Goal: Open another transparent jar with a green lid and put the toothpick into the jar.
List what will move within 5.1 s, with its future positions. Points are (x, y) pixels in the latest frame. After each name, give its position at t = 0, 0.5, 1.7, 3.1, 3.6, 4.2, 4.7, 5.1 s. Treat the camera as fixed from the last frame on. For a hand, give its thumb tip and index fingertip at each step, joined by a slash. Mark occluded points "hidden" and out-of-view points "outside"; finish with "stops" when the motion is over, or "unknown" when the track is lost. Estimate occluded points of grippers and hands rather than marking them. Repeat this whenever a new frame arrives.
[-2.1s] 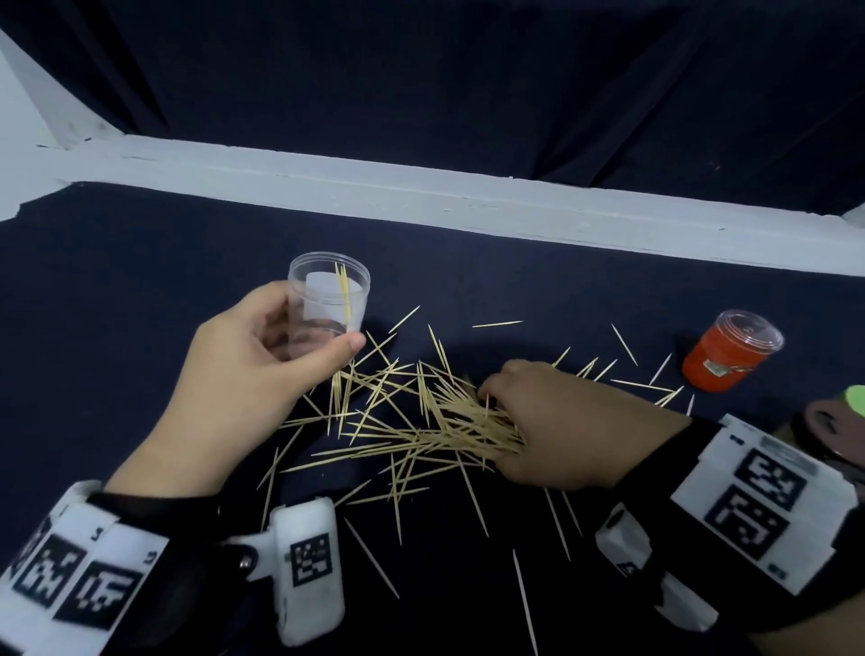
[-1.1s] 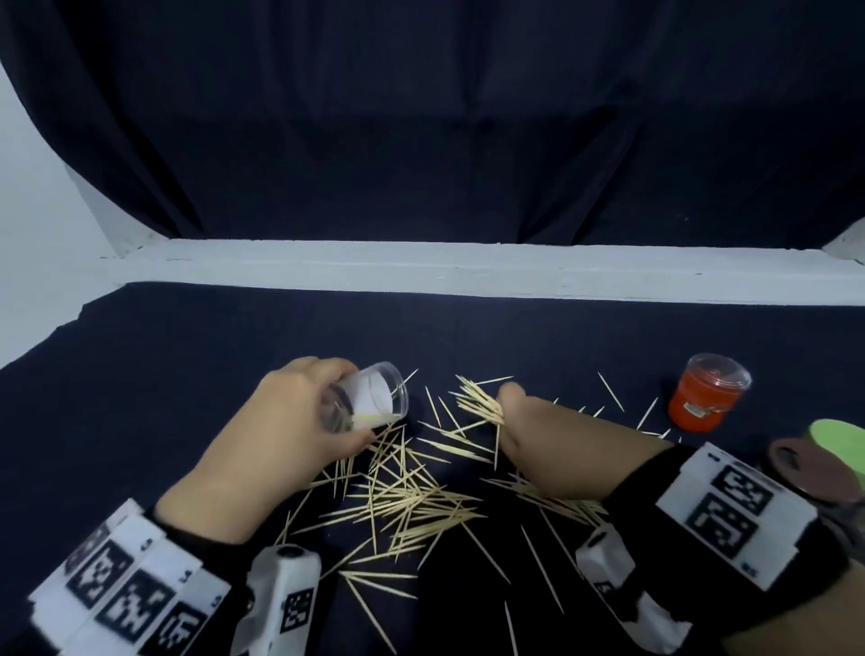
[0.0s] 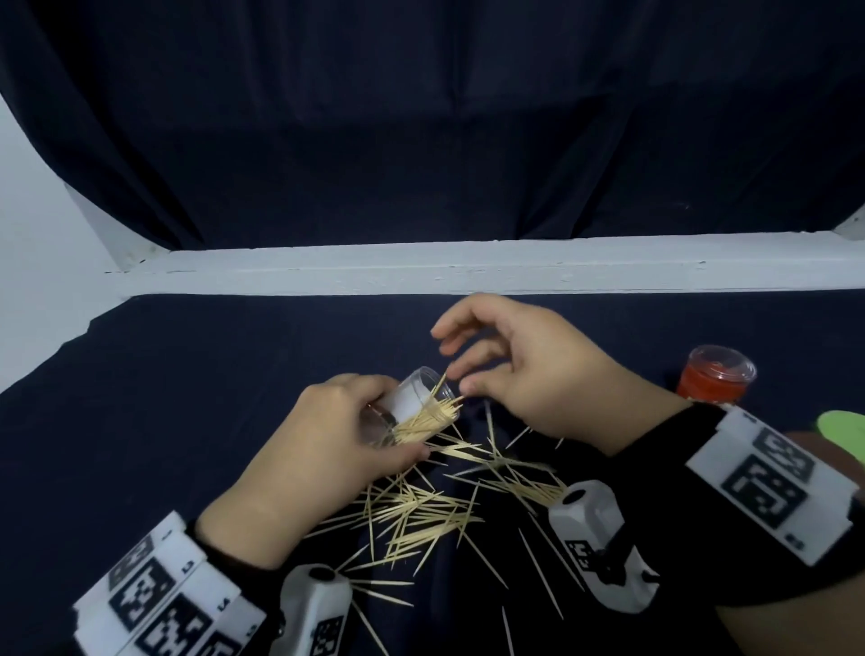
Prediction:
clear plastic jar: (411, 408) (370, 394) (367, 450) (387, 440) (395, 441) (383, 448) (368, 416) (367, 419)
bunch of toothpicks: (427, 419) (396, 394) (385, 456) hidden hidden hidden hidden hidden
bunch of toothpicks: (530, 487) (530, 487) (508, 500) (378, 358) (359, 420) (327, 444) (334, 401) (309, 418)
left hand: (434, 454)/(415, 411) (398, 437)/(374, 401) (389, 494)/(371, 450) (427, 474)/(393, 452) (430, 480)/(396, 451) (425, 472)/(394, 433) (398, 460)/(373, 410) (380, 461)/(374, 396)
right hand: (463, 386)/(430, 341) (521, 523)/(531, 433) (548, 490)/(538, 475) (401, 371)/(393, 361) (396, 369)/(382, 358) (368, 416)/(366, 403) (397, 397)/(410, 358) (404, 428)/(371, 417)

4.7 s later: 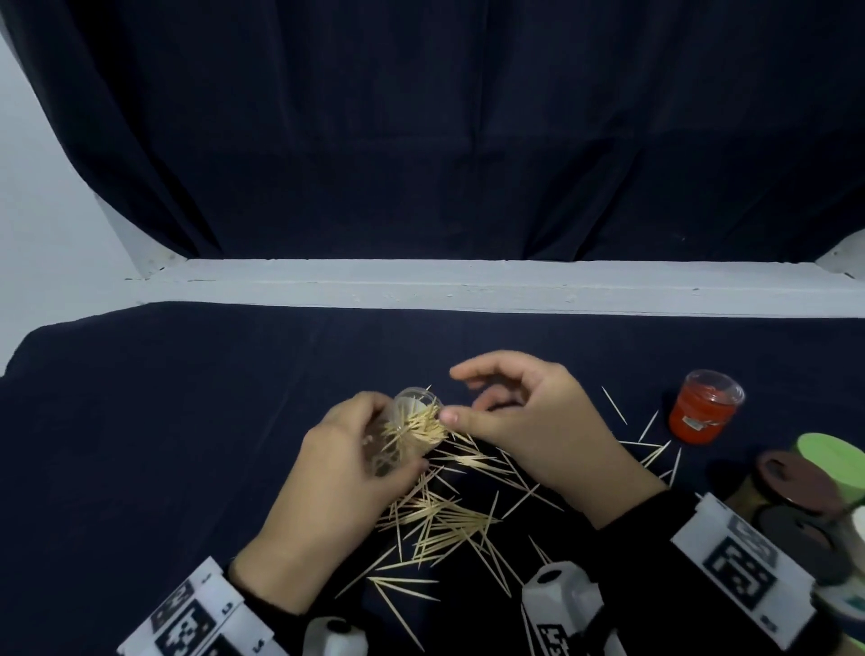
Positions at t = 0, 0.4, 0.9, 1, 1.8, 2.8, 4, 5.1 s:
clear plastic jar: (404, 429) (401, 431) (398, 414) (396, 421) (403, 413) (416, 420) (358, 430) (365, 436)
left hand: (431, 469)/(410, 424) (412, 470)/(409, 411) (413, 455)/(404, 392) (413, 456)/(406, 394) (409, 446)/(405, 379) (421, 452)/(417, 384) (368, 463)/(353, 407) (371, 471)/(357, 413)
right hand: (437, 414)/(448, 379) (440, 441)/(412, 430) (434, 434)/(409, 434) (441, 419)/(419, 422) (421, 427)/(410, 424) (420, 422)/(424, 410) (513, 609)/(541, 588) (461, 581)/(448, 493)

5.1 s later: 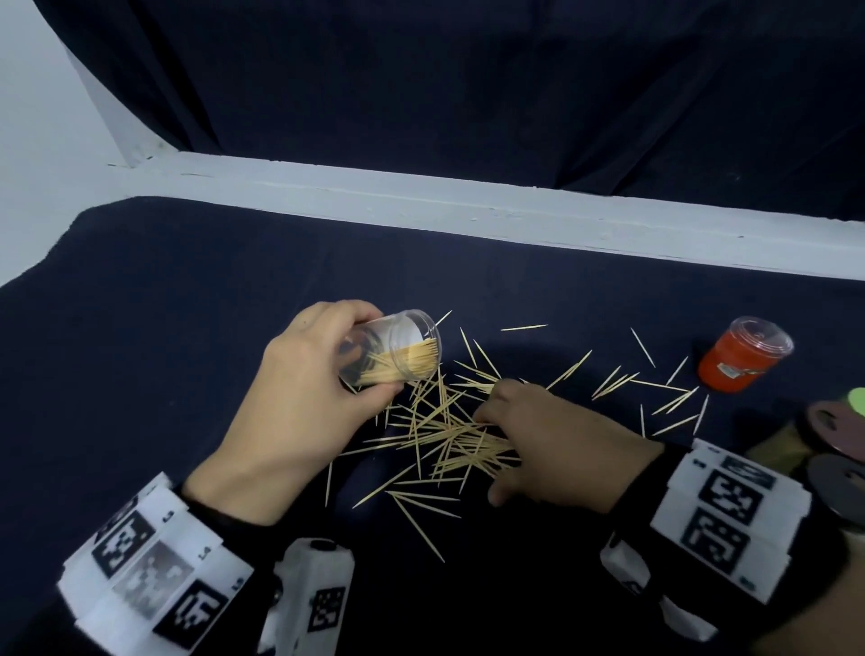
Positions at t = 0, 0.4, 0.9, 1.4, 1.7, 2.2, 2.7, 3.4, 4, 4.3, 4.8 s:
clear plastic jar: (393, 350) (392, 352) (385, 351) (384, 350) (384, 350) (374, 355) (389, 366) (410, 366) (419, 353) (413, 347) (381, 333)
bunch of toothpicks: (466, 440) (452, 419) (458, 404) (447, 397) (438, 389) (456, 392) (468, 346) (457, 351) (444, 351) (449, 349) hidden
left hand: (398, 387)/(386, 324) (395, 388)/(386, 326) (390, 387)/(381, 329) (390, 385)/(380, 326) (390, 383)/(379, 328) (380, 385)/(370, 335) (389, 395)/(388, 347) (430, 408)/(413, 357) (441, 399)/(416, 343) (445, 392)/(421, 339) (415, 373)/(383, 337)
right hand: (481, 501)/(469, 418) (464, 434)/(449, 416) (475, 401)/(464, 388) (443, 438)/(441, 364) (457, 419)/(451, 383) (496, 403)/(478, 389) (471, 355)/(490, 358) (466, 383)/(429, 333) (449, 294)/(442, 284) (434, 326)/(434, 313) (493, 291)/(503, 268)

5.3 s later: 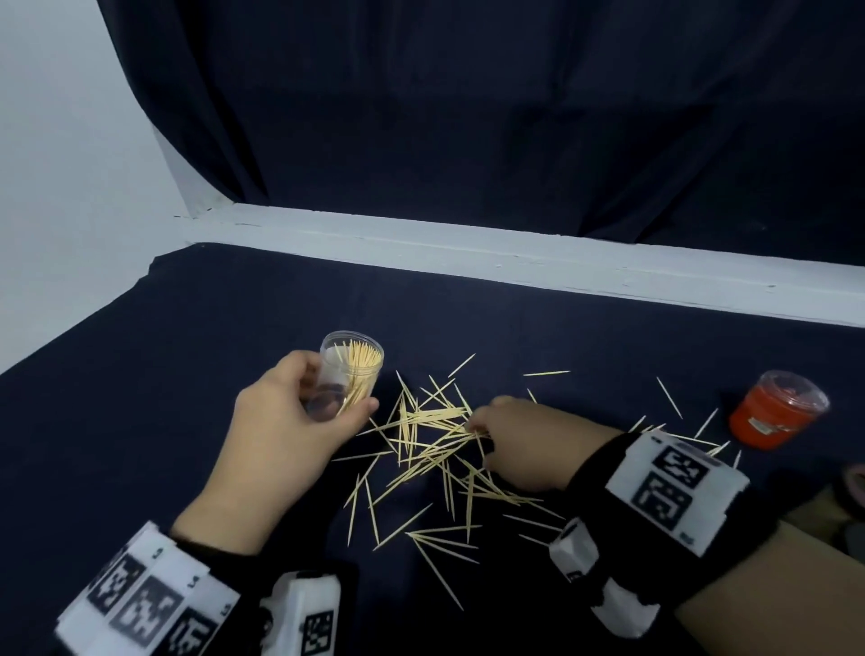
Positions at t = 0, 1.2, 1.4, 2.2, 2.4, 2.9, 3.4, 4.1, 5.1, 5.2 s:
clear plastic jar: (343, 375) (342, 377) (344, 375) (355, 377) (366, 380) (408, 391) (482, 406) (476, 396) stops
bunch of toothpicks: (446, 440) (434, 454) (462, 460) (465, 472) (456, 473) (510, 360) (532, 315) (504, 375) (507, 367) (490, 381)
left hand: (377, 404)/(345, 377) (374, 406)/(343, 377) (377, 406)/(347, 375) (387, 410)/(357, 381) (394, 415)/(367, 385) (431, 427)/(406, 388) (519, 448)/(482, 420) (508, 426)/(472, 403) (512, 431)/(482, 392) (510, 424)/(479, 390)
right hand: (492, 451)/(472, 435) (451, 434)/(399, 438) (473, 429)/(421, 444) (468, 480)/(458, 454) (477, 468)/(470, 461) (504, 383)/(512, 384) (518, 297)/(519, 310) (506, 322)/(490, 312) (488, 327)/(516, 280) (483, 342)/(505, 293)

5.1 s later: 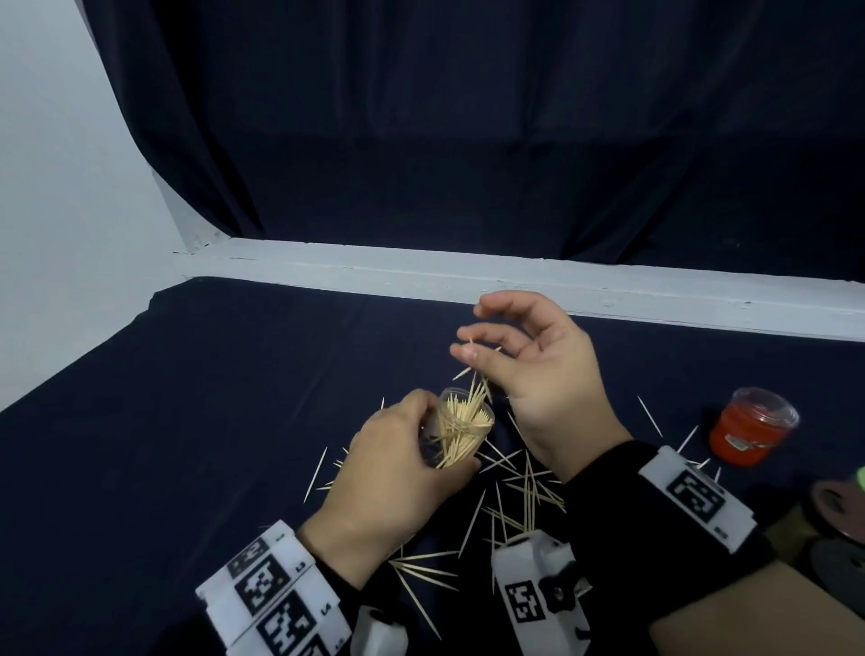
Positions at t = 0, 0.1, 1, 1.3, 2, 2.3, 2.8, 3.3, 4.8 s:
clear plastic jar: (457, 426) (453, 420) (448, 417) (446, 418) (420, 388) (420, 391) (435, 405) (436, 412) (421, 419)
bunch of toothpicks: (473, 395) (461, 408) hidden hidden hidden hidden hidden hidden hidden
left hand: (485, 456)/(456, 419) (483, 450)/(453, 416) (483, 446)/(451, 403) (482, 448)/(451, 408) (434, 422)/(423, 367) (418, 421)/(416, 358) (438, 436)/(443, 374) (444, 449)/(448, 385) (408, 454)/(425, 391)
right hand: (458, 356)/(480, 311) (453, 370)/(470, 324) (476, 390)/(405, 325) (460, 380)/(405, 307) (450, 398)/(440, 376) (437, 415)/(438, 396) (453, 425)/(436, 390) (458, 444)/(423, 404) (582, 416)/(599, 420)

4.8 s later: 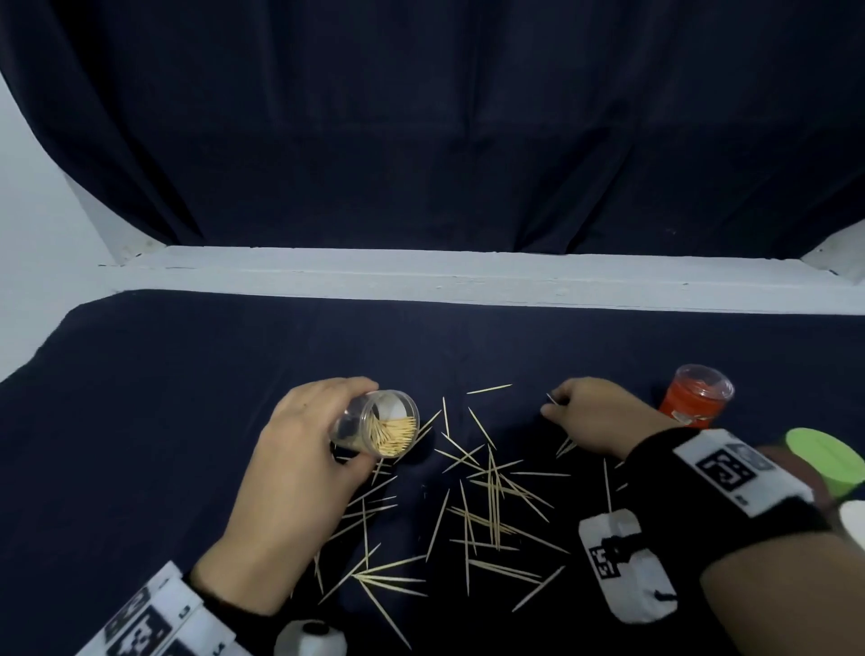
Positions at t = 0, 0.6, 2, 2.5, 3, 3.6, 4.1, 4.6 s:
clear plastic jar: (377, 425) (363, 418) (334, 428) (335, 427) (335, 429) (336, 432) (340, 433) (359, 442)
bunch of toothpicks: (493, 500) (493, 500) (493, 500) (501, 505) (488, 503) (482, 502) (482, 498) (462, 496)
left hand: (367, 462)/(379, 396) (367, 459)/(366, 395) (341, 465)/(334, 402) (346, 469)/(335, 400) (346, 468)/(337, 404) (347, 470)/(337, 405) (349, 471)/(340, 406) (368, 483)/(363, 423)
right hand: (540, 406)/(557, 408) (607, 452)/(607, 460) (507, 466)/(465, 465) (535, 593)/(500, 491) (497, 592)/(469, 456) (455, 515)/(486, 433) (463, 522)/(477, 485) (491, 493)/(477, 477)

